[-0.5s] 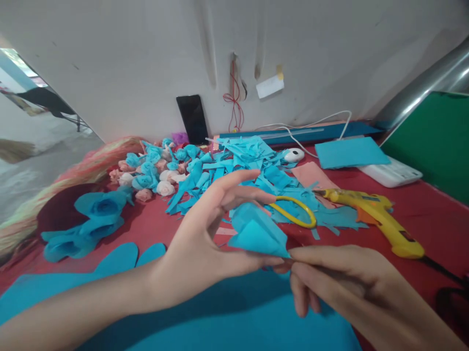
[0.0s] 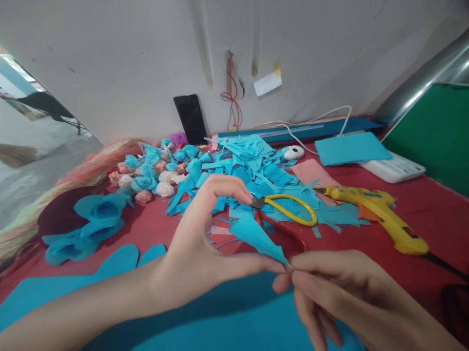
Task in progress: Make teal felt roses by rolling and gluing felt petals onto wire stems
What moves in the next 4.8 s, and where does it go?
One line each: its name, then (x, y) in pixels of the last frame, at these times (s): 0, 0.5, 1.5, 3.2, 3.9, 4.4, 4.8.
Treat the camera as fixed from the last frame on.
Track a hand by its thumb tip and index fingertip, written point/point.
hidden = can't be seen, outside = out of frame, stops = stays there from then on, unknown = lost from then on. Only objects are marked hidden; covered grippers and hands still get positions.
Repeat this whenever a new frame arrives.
teal felt rose on wire stem: (255, 234) (270, 220) (272, 230) (278, 249) (281, 270) (272, 242) (265, 242)
left hand: (283, 273)/(254, 211) (287, 264)/(267, 265) (284, 263)/(279, 276) (298, 284)/(315, 284) (288, 288)/(288, 295) (291, 272)/(306, 279) (292, 271)/(298, 274)
right hand: (282, 272)/(305, 324) (288, 251)/(283, 276) (282, 273)/(272, 299) (300, 271)/(298, 312) (298, 263)/(289, 303) (301, 278)/(292, 258) (303, 267)/(282, 276)

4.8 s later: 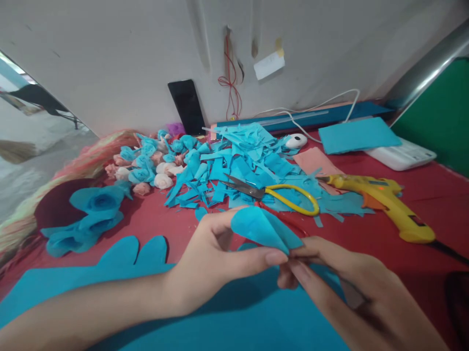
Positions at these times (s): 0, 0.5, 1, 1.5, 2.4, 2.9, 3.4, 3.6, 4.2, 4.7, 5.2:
teal felt rose on wire stem: (265, 231) (263, 230) (264, 231) (265, 231) (264, 230) (263, 233) (265, 227) (266, 227) (267, 226) (252, 207) (250, 203)
left hand: (294, 262)/(301, 265) (295, 267)/(290, 268) (286, 264)/(285, 268) (285, 262)/(286, 265) (287, 266)/(293, 256) (294, 270)/(285, 271) (288, 256)/(285, 257) (289, 255)/(286, 255) (288, 256)/(285, 253) (269, 231)/(248, 241) (267, 222)/(250, 234)
right hand: (305, 257)/(283, 266) (300, 264)/(277, 260) (292, 268)/(281, 271) (278, 250)/(271, 255) (294, 277)/(282, 282) (294, 270)/(283, 277) (288, 264)/(282, 287) (286, 260)/(285, 288) (284, 260)/(288, 291) unknown

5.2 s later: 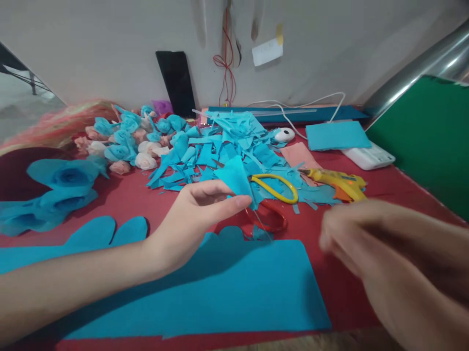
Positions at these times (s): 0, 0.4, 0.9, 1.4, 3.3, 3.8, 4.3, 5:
teal felt rose on wire stem: (237, 180) (235, 179) (207, 141) (200, 134) (234, 175) (233, 173) (227, 170) (241, 197)
left hand: (252, 198)/(235, 209) (251, 199)/(233, 209) (224, 155)/(210, 173) (219, 146)/(209, 164) (249, 193)/(233, 203) (249, 188)/(233, 203) (245, 188)/(226, 202) (261, 219)/(263, 214)

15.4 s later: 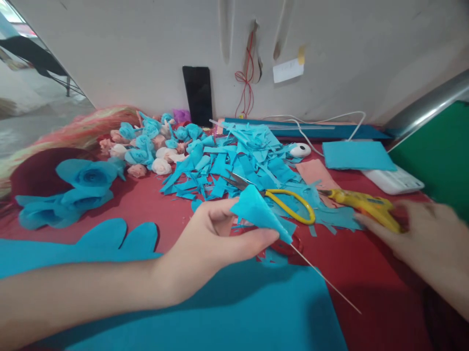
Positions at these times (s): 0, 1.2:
teal felt rose on wire stem: (260, 213) (272, 226)
left hand: (284, 234)/(287, 223) (297, 259)/(320, 263)

